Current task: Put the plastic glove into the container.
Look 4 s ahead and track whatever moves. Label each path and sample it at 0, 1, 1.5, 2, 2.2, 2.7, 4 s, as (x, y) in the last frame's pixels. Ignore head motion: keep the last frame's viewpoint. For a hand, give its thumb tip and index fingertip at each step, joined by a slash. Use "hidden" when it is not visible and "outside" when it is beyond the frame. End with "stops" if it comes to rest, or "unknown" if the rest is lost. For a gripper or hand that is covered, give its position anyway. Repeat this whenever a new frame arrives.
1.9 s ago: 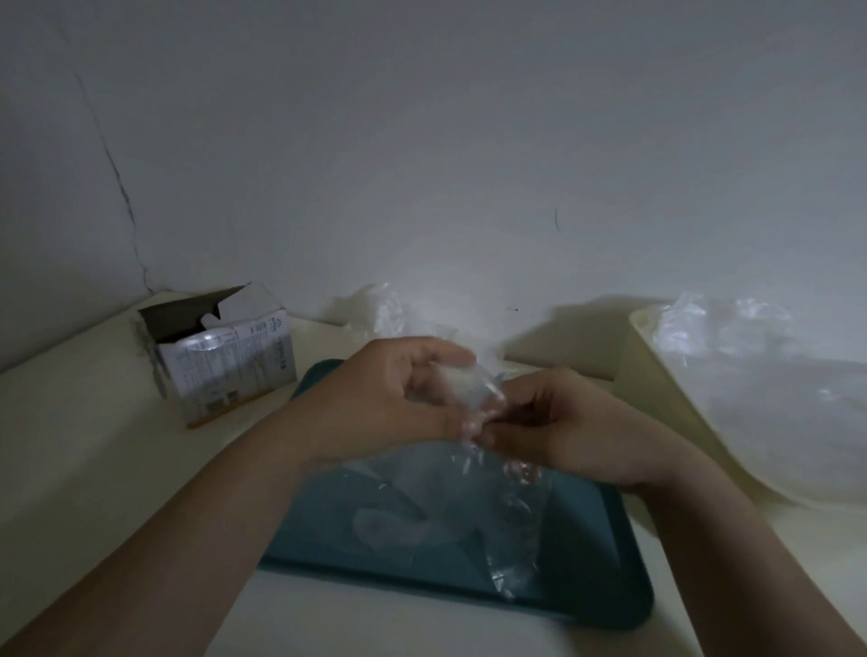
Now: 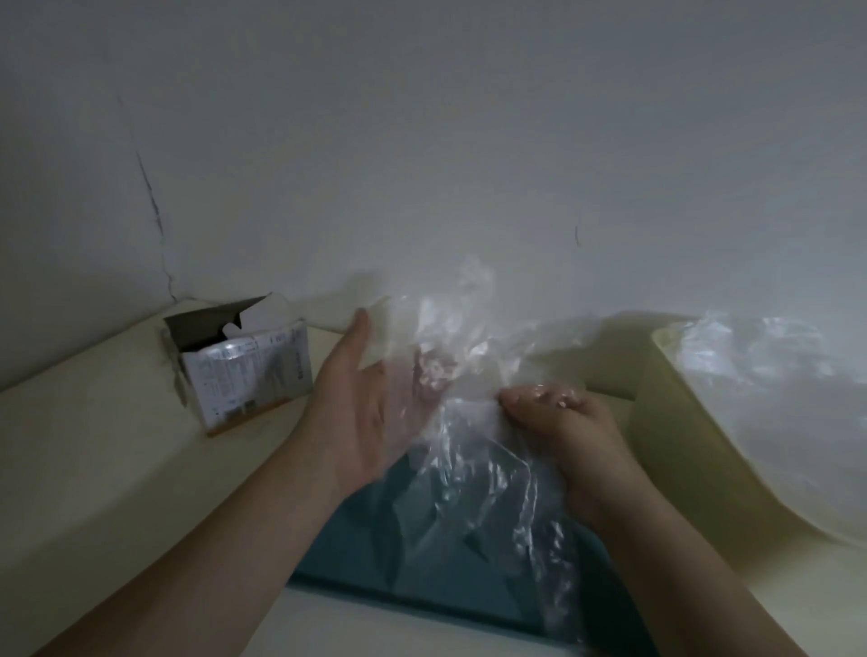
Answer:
clear plastic glove: (515, 474) (752, 471) outside outside outside hidden hidden
clear plastic glove: (433, 400) (466, 399) (710, 401) (771, 382) (749, 414) (737, 404) hidden
left hand: (382, 306)/(446, 347) (463, 345)/(463, 345) (757, 289)/(797, 293) (780, 325)/(785, 310) (745, 354)/(755, 336) (684, 311)/(678, 281) (457, 436)/(447, 445)
right hand: (497, 403)/(502, 413) (670, 300)/(648, 310) (814, 315)/(820, 329) outside outside (696, 433)/(678, 435) (503, 438)/(479, 371)

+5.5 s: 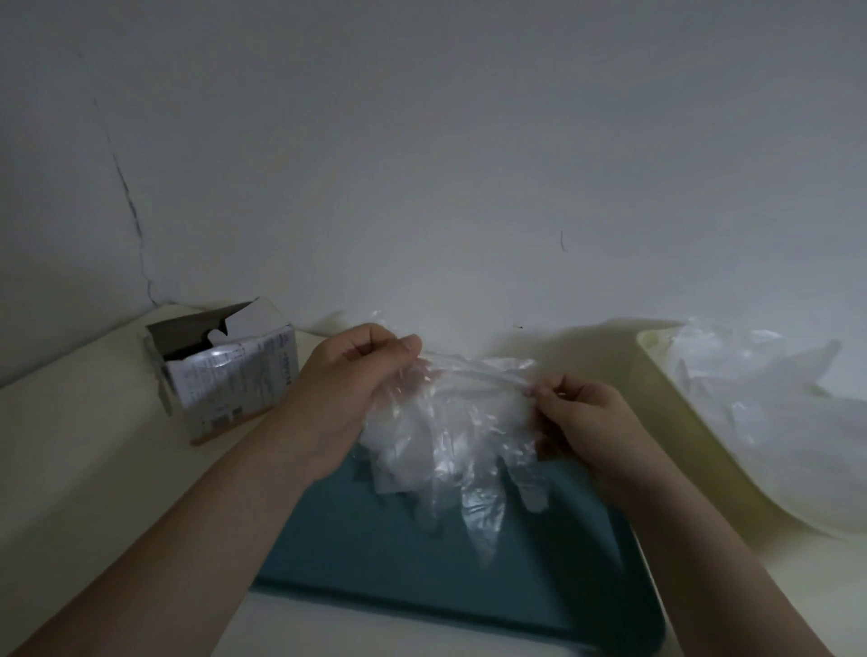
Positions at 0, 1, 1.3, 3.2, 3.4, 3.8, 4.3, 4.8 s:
clear plastic glove: (461, 440) (479, 470) (485, 487) (550, 417) (725, 400) (789, 394) (840, 438) hidden
clear plastic glove: hidden hidden hidden (428, 404) (456, 391) (750, 348) (766, 408) (752, 415)
left hand: (428, 348)/(409, 364) (435, 423)/(418, 417) (459, 445)/(465, 422) (436, 349)/(452, 346) (473, 337)/(474, 332) (782, 258)/(809, 263) (767, 382)/(733, 357) (732, 382)/(701, 326)
right hand: (536, 390)/(527, 403) (525, 386)/(535, 390) (523, 378)/(516, 368) (549, 352)/(530, 358) (723, 298)/(694, 303) (778, 326)/(787, 345) outside (714, 413)/(687, 365)

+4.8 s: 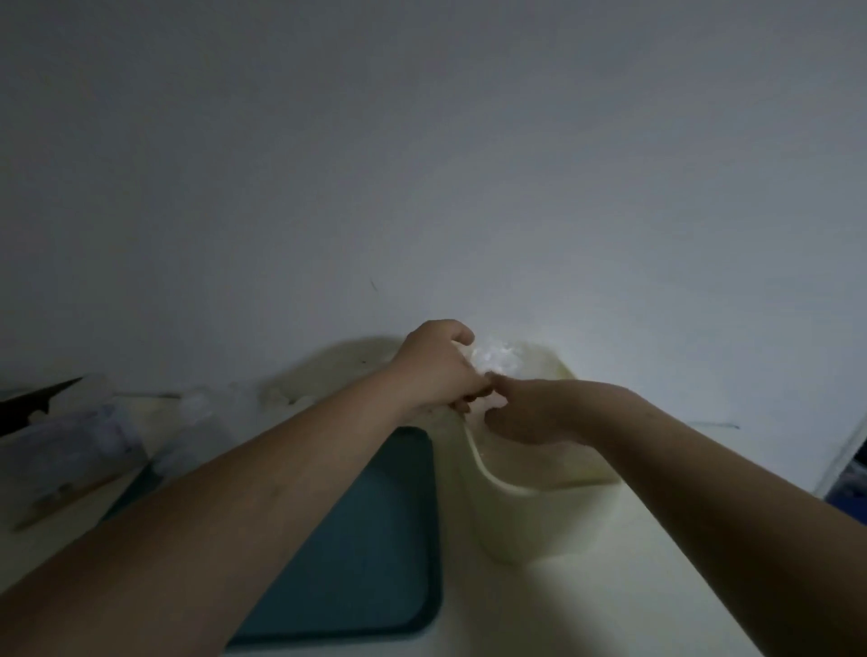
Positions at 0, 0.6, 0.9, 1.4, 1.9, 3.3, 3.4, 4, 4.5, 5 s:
clear plastic glove: hidden hidden (272, 477) (248, 452) (248, 489) (304, 549) (309, 547) (260, 504) (313, 473) (382, 475)
clear plastic glove: hidden hidden hidden hidden hidden (238, 457) (239, 462) (202, 463) (211, 473) (268, 467)
left hand: (490, 383)/(473, 340) (361, 426)/(354, 416) (277, 485)/(283, 466) (233, 401)/(242, 422) (217, 388)/(252, 422) (247, 479)/(253, 477) (236, 462)/(239, 470) (222, 415)/(243, 434) (201, 437)/(211, 447) (266, 415)/(280, 417)
right hand: (483, 410)/(474, 373) (470, 393)/(476, 387) (326, 421)/(315, 424) (297, 450)/(307, 385) (252, 447)/(276, 433) (273, 500)/(273, 513) (274, 501)/(270, 511) (246, 445)/(264, 443) (315, 395)/(311, 404) (346, 372)/(336, 384)

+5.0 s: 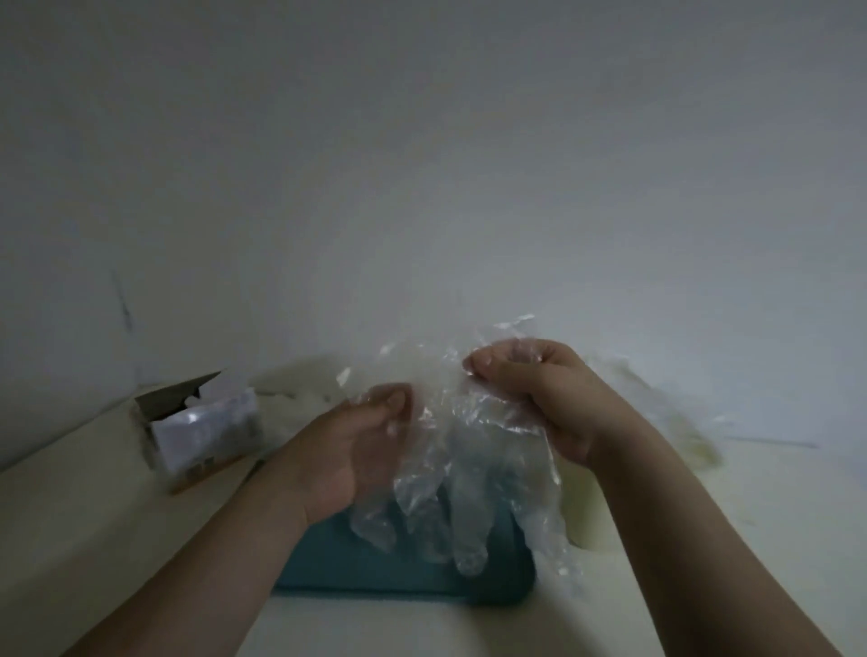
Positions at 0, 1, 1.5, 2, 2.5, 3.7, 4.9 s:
clear plastic glove: (508, 447) (653, 388) hidden hidden hidden hidden hidden
clear plastic glove: (406, 440) (595, 383) (597, 401) hidden hidden hidden hidden
clear plastic glove: hidden hidden hidden hidden (381, 448) (369, 440) (411, 496)
left hand: (404, 398)/(415, 400) (587, 351)/(585, 349) (557, 354)/(545, 335) (441, 417)/(443, 415) (367, 469)/(365, 479) (360, 394)/(371, 404) (358, 482)/(356, 482)
right hand: (477, 364)/(470, 372) (692, 305)/(695, 277) (556, 410)/(554, 398) (557, 388)/(559, 384) (412, 453)/(396, 430) (392, 410)/(412, 410) (407, 428)/(416, 444)

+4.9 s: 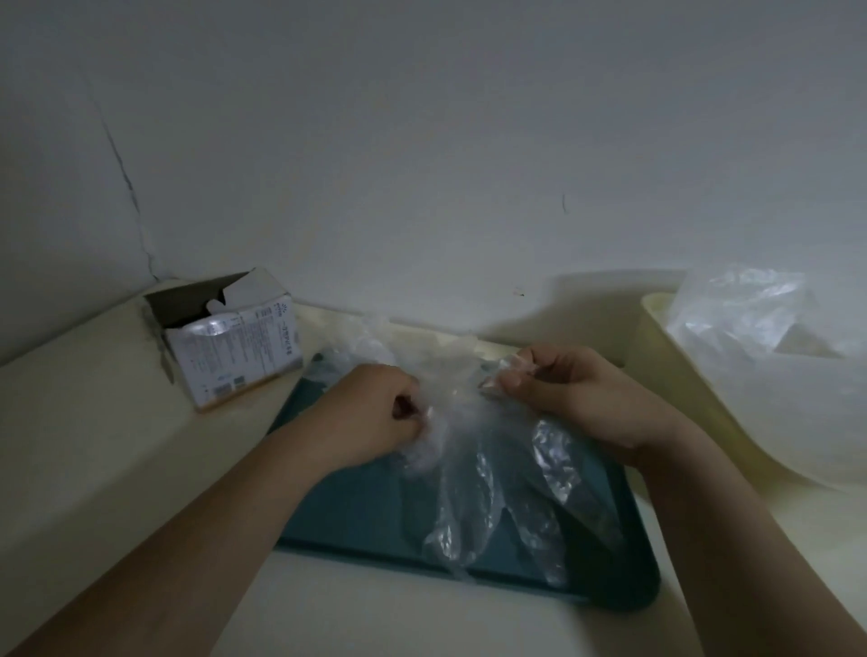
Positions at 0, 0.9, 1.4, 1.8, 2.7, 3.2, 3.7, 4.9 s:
clear plastic glove: (508, 467) (501, 440) (547, 387) (852, 390) (851, 381) hidden hidden hidden
clear plastic glove: (406, 393) (400, 401) (409, 385) (552, 367) (746, 342) (741, 333) hidden hidden
left hand: (418, 427)/(419, 428) (423, 305)/(454, 339) (409, 336)/(426, 344) (549, 306)/(578, 310) (745, 282)/(766, 274) (670, 260)/(671, 235) (610, 319)/(625, 313) (467, 320)/(478, 351)
right hand: (500, 374)/(503, 393) (484, 354)/(495, 378) (555, 286)/(549, 309) outside/(858, 215) outside (705, 406)/(678, 308) (729, 383)/(696, 327) (476, 363)/(472, 352)

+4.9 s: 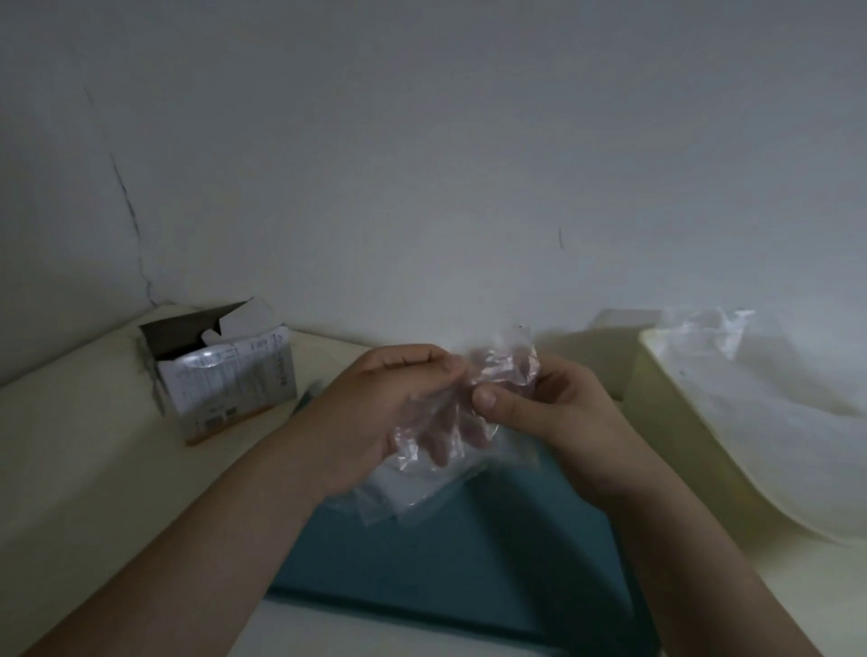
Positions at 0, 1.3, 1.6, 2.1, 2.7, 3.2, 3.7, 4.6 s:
clear plastic glove: (467, 413) (491, 506) (490, 484) (505, 401) (809, 384) (819, 423) hidden hidden
clear plastic glove: hidden (387, 411) (402, 438) (367, 414) (706, 364) outside (814, 406) (821, 429)
left hand: (464, 361)/(475, 393) (424, 386)/(430, 411) (347, 303)/(431, 362) (360, 337)/(372, 345) (613, 251)/(630, 259) (844, 284)/(855, 282) (709, 332)/(698, 312) (454, 462)/(451, 450)
right hand: (473, 405)/(469, 392) (480, 436)/(467, 430) (490, 387)/(487, 401) (544, 338)/(534, 356) (844, 299)/(834, 323) (822, 332)/(816, 332) (746, 381)/(714, 353) (546, 402)/(513, 387)

